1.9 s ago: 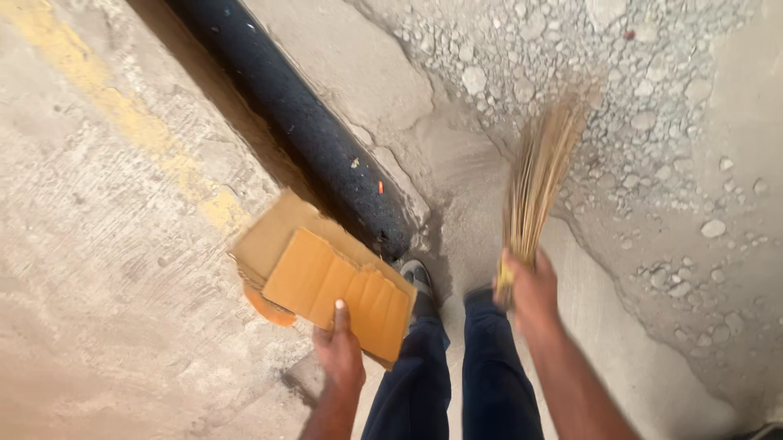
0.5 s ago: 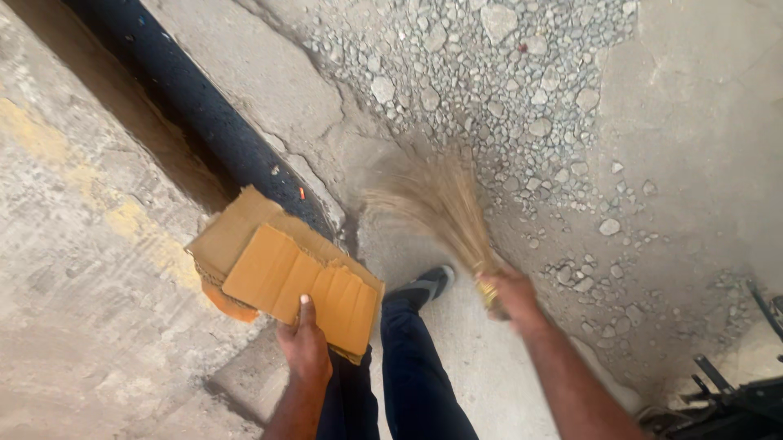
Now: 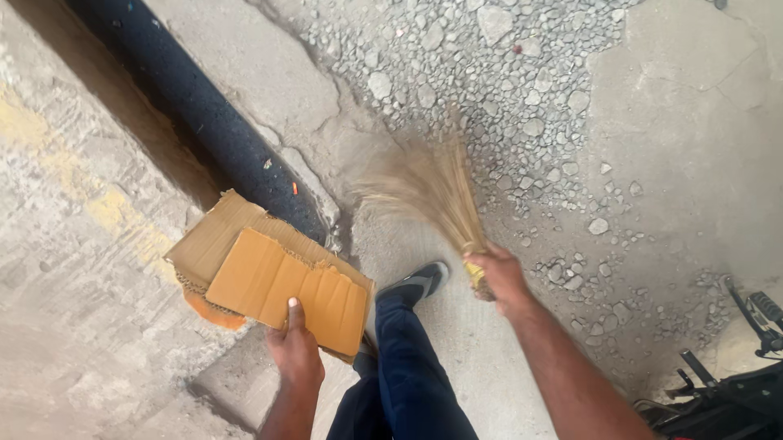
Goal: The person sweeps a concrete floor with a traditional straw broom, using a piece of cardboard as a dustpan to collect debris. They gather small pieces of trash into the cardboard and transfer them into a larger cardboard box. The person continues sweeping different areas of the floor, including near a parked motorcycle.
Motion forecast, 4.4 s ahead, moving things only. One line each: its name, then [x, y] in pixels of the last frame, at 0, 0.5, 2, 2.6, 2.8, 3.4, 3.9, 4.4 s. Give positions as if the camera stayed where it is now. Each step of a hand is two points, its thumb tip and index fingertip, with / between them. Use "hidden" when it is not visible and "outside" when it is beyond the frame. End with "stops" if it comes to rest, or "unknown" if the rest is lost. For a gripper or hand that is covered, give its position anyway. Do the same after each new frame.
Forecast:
straw hand broom: [445, 211] [377, 173] [537, 263] [517, 210] [609, 322] [627, 258] [622, 240] [702, 261]
stack of brown cardboard pieces: [273, 276] [225, 324] [389, 123] [393, 132] [397, 132] [422, 157] [469, 157] [499, 133]
left hand: [295, 303]/[292, 291] [253, 351]/[250, 335] [391, 159]/[389, 147] [393, 167]/[389, 155] [398, 169]/[392, 157] [426, 193]/[422, 183] [476, 189]/[467, 174] [504, 165]/[496, 155]
right hand: [462, 255]/[472, 240] [395, 201]/[394, 202] [472, 321]/[508, 324] [451, 287]/[490, 283] [537, 345]/[566, 348] [577, 344]/[624, 335] [608, 325]/[631, 291] [638, 319]/[655, 311]

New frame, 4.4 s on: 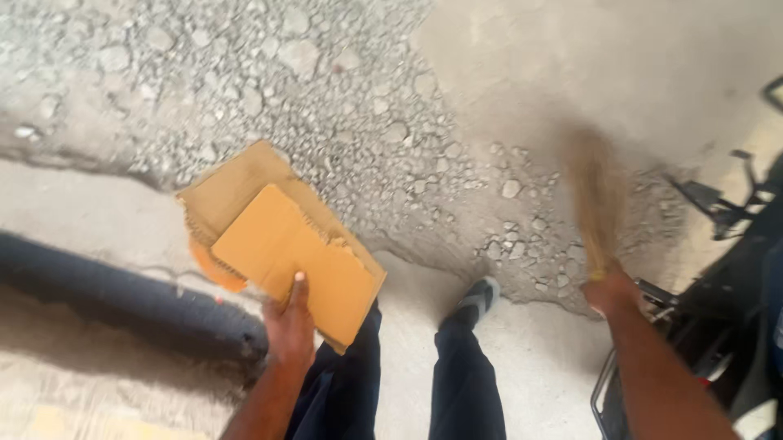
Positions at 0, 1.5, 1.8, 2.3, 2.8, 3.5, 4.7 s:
straw hand broom: [596, 208] [583, 157] [488, 204] [486, 133] [584, 156] [576, 194] [549, 100]
stack of brown cardboard pieces: [281, 244] [356, 317] [358, 331] [363, 342] [355, 323] [319, 333] [307, 231]
left hand: [299, 279]/[297, 262] [382, 341]/[380, 326] [386, 354]/[378, 336] [391, 364]/[385, 347] [383, 347]/[381, 328] [347, 359]/[346, 340] [321, 253]/[324, 238]
right hand: [561, 297]/[576, 277] [588, 229]/[597, 211] [546, 289]/[550, 251] [503, 203]/[504, 191] [612, 245]/[618, 212] [643, 263]/[637, 228] [553, 177]/[555, 168]

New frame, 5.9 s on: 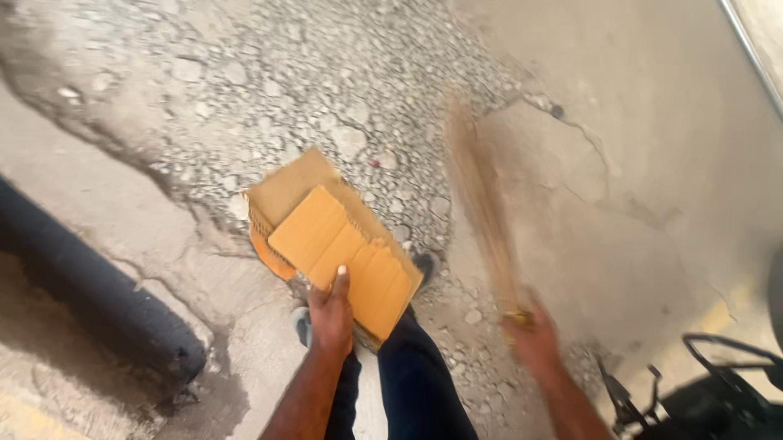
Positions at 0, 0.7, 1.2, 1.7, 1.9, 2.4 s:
straw hand broom: [488, 218] [469, 188] [421, 199] [421, 198] [353, 266] [331, 269]
stack of brown cardboard pieces: [333, 246] [339, 212] [280, 245] [230, 295] [221, 318] [237, 350]
left hand: [342, 272]/[342, 256] [353, 238]/[350, 225] [301, 273]/[298, 259] [252, 314]/[253, 304] [245, 336]/[244, 324] [256, 361]/[254, 351]
right hand: [503, 320]/[522, 290] [480, 284]/[495, 251] [424, 286]/[427, 268] [436, 287]/[445, 251] [417, 341]/[413, 289] [404, 333]/[396, 283]

